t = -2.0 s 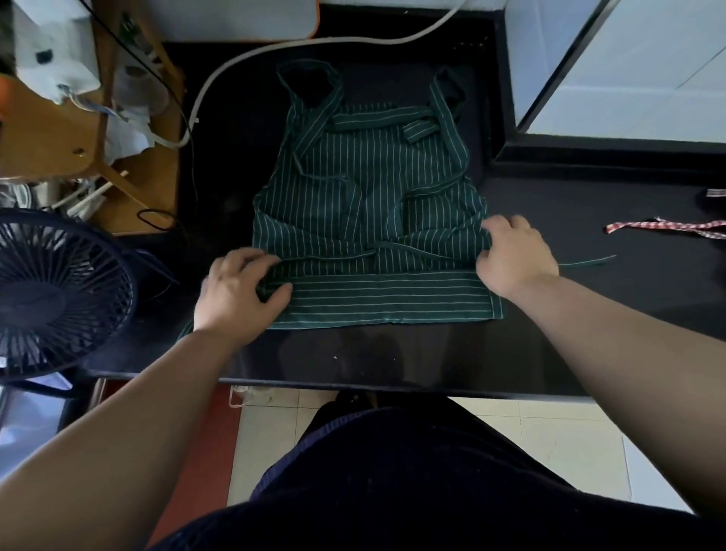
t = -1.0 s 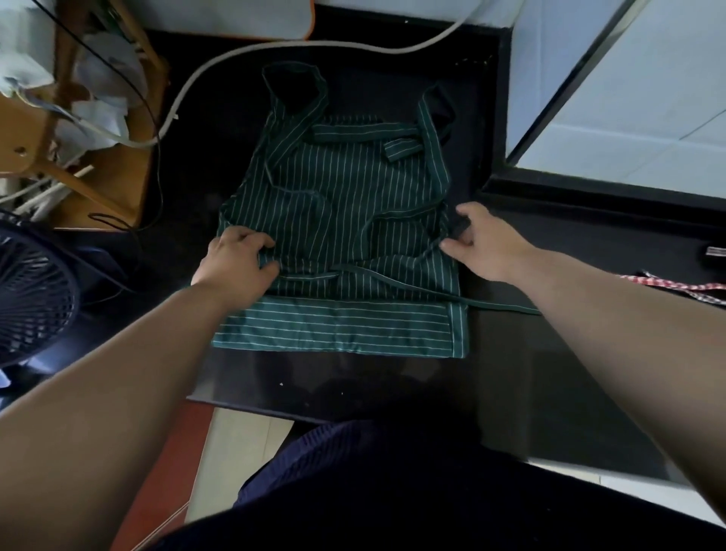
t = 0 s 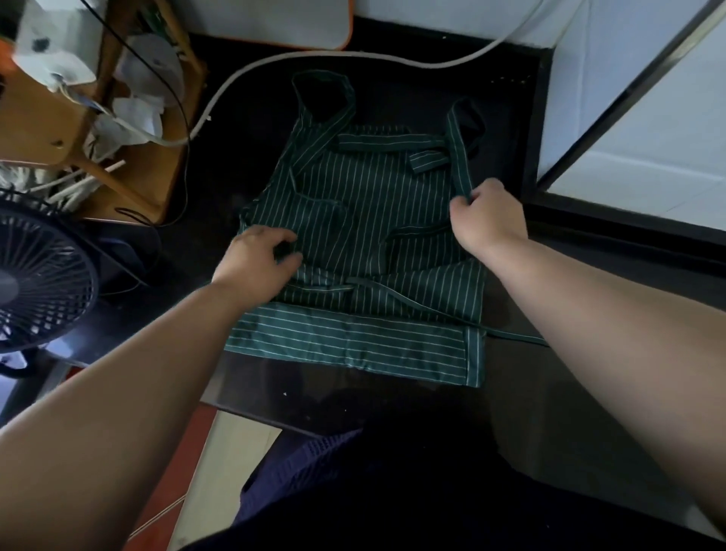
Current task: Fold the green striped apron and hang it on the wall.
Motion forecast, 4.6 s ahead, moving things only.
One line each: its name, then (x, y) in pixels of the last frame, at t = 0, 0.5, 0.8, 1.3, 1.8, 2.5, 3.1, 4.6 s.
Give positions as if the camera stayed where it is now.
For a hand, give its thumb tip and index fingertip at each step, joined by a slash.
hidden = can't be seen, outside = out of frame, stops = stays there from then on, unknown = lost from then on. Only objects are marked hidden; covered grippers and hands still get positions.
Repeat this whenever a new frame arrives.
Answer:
green striped apron: (365, 252) (361, 245) (357, 237) (358, 232) (348, 236) (346, 235) (346, 228) (365, 284)
left hand: (301, 248)/(294, 228) (318, 177)/(307, 174) (325, 98)/(327, 94) (301, 147)/(296, 121) (287, 285)/(299, 268) (288, 274)/(296, 251) (284, 288)/(315, 261) (283, 283)/(326, 247)
right hand: (461, 192)/(476, 190) (431, 185)/(435, 168) (424, 125)/(430, 110) (431, 151)/(441, 126) (391, 280)/(398, 273) (404, 292)/(397, 256) (383, 300)/(394, 282) (425, 296)/(436, 255)

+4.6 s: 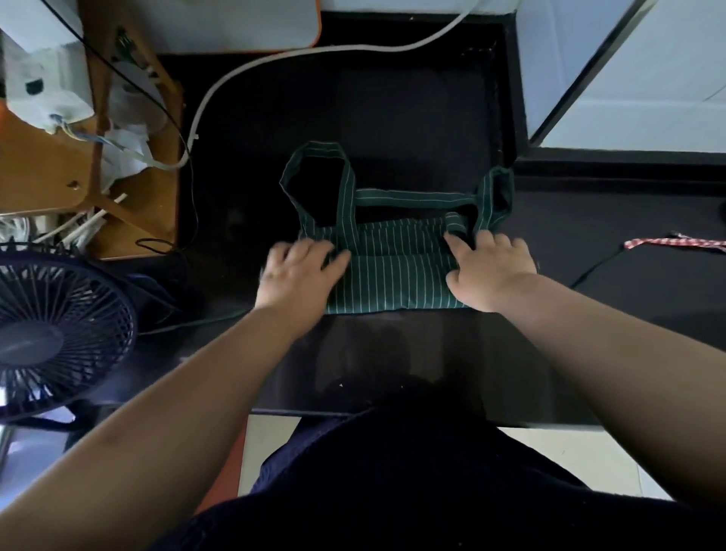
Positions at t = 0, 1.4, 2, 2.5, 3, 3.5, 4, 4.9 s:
green striped apron: (391, 267) (407, 269) (397, 256) (388, 249) (392, 261) (387, 258) (386, 260) (385, 251)
left hand: (313, 282)/(346, 239) (355, 183)/(364, 185) (324, 150)/(330, 134) (299, 145)/(283, 130) (340, 239)/(320, 244) (342, 236)/(335, 247) (331, 238)/(319, 235) (368, 277)/(357, 230)
right hand: (451, 266)/(449, 226) (472, 139)/(472, 165) (458, 84)/(459, 91) (438, 78)/(463, 37) (452, 211)/(453, 214) (421, 195)/(440, 205) (425, 189)/(445, 201) (408, 245)/(404, 216)

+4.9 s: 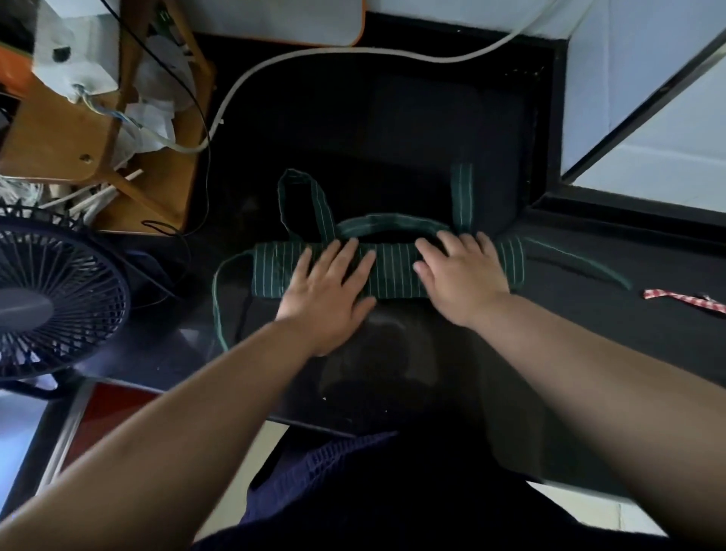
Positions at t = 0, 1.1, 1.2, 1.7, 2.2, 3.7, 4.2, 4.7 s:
green striped apron: (391, 268) (394, 275) (398, 276) (411, 269) (391, 261) (388, 270) stops
left hand: (370, 292)/(366, 242) (324, 292)/(332, 242) (336, 284)/(346, 233) (331, 278)/(350, 226) (388, 281)/(355, 229) (386, 244)/(389, 248) (387, 238)/(393, 249) (387, 244)/(393, 252)
right hand: (416, 266)/(417, 234) (404, 287)/(383, 261) (422, 281)/(415, 262) (453, 260)/(472, 262) (413, 282)/(421, 236) (384, 256)/(385, 257) (395, 248)/(386, 259) (393, 256)/(386, 267)

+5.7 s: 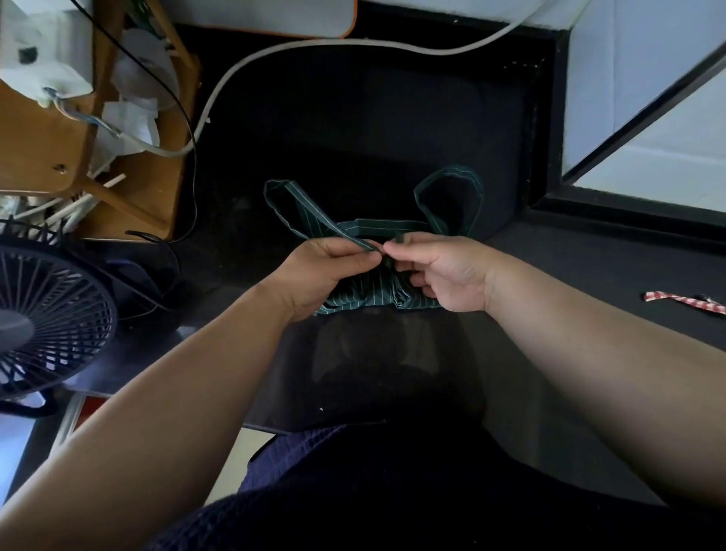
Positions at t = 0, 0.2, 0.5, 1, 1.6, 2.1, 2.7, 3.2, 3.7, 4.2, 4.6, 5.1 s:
green striped apron: (380, 284) (383, 283) (385, 281) (383, 280) (385, 284) (372, 281) (364, 252) (376, 257) (381, 274) (379, 271) (385, 275) (396, 295)
left hand: (380, 259)/(388, 251) (380, 259)/(381, 260) (344, 255)/(347, 260) (316, 259)/(320, 261) (377, 260)/(365, 267) (353, 251)/(348, 270) (309, 248)/(304, 258) (347, 251)/(336, 264) (345, 253)/(337, 264) (332, 241)/(328, 255) (340, 247)/(331, 263) (349, 265)/(339, 288)
right hand: (376, 254)/(385, 264) (387, 264)/(410, 270) (423, 268)/(436, 277) (438, 259)/(442, 263) (372, 242)/(389, 249) (387, 242)/(386, 257) (479, 249)/(473, 257) (397, 206)/(408, 202) (389, 246)/(406, 245) (414, 244)/(425, 267) (429, 239)/(440, 268) (453, 269)/(463, 298)

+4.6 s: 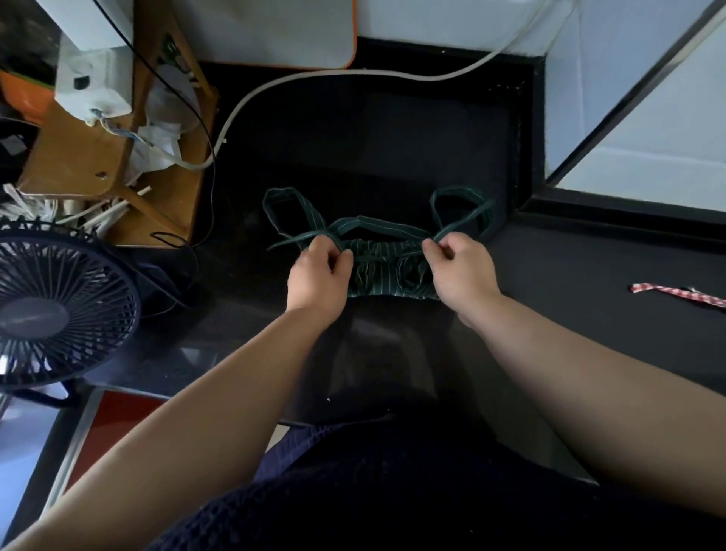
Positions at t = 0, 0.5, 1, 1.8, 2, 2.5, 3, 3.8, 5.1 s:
green striped apron: (386, 269) (396, 287) (387, 288) (388, 285) (387, 280) (389, 274) (406, 303) (356, 373) (420, 385)
left hand: (344, 246)/(336, 260) (353, 261)/(344, 281) (350, 268)/(337, 277) (353, 319)/(355, 270) (345, 317)/(353, 262) (349, 265)/(350, 270) (375, 299)/(358, 288) (339, 364)/(290, 334) (393, 363)/(365, 349)
right hand: (425, 236)/(436, 260) (449, 262)/(459, 288) (430, 272)/(442, 285) (433, 314)/(426, 268) (429, 308)/(425, 258) (430, 282)/(431, 267) (444, 304)/(444, 297) (380, 373)/(391, 355) (439, 366)/(462, 335)

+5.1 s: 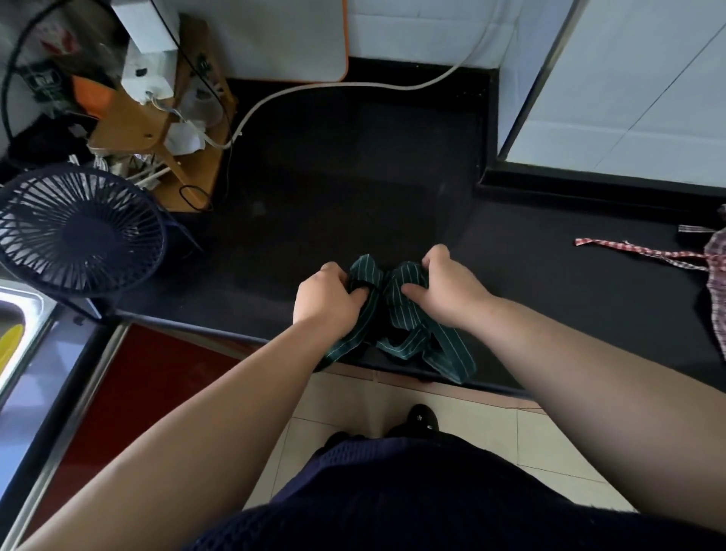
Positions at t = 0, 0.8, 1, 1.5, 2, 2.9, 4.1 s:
green striped apron: (388, 301) (377, 292) (378, 291) (375, 301) (369, 311) (367, 310) (373, 293)
left hand: (365, 282)/(344, 275) (348, 271)/(348, 277) (344, 266)/(348, 267) (357, 275)/(368, 268) (354, 280)/(362, 275) (356, 273)/(370, 277) (340, 272)/(347, 273)
right hand: (401, 280)/(423, 262) (403, 256)/(414, 284) (401, 253)/(413, 282) (378, 265)/(388, 289) (357, 284)/(356, 286) (352, 284)/(360, 279) (398, 249)/(398, 252)

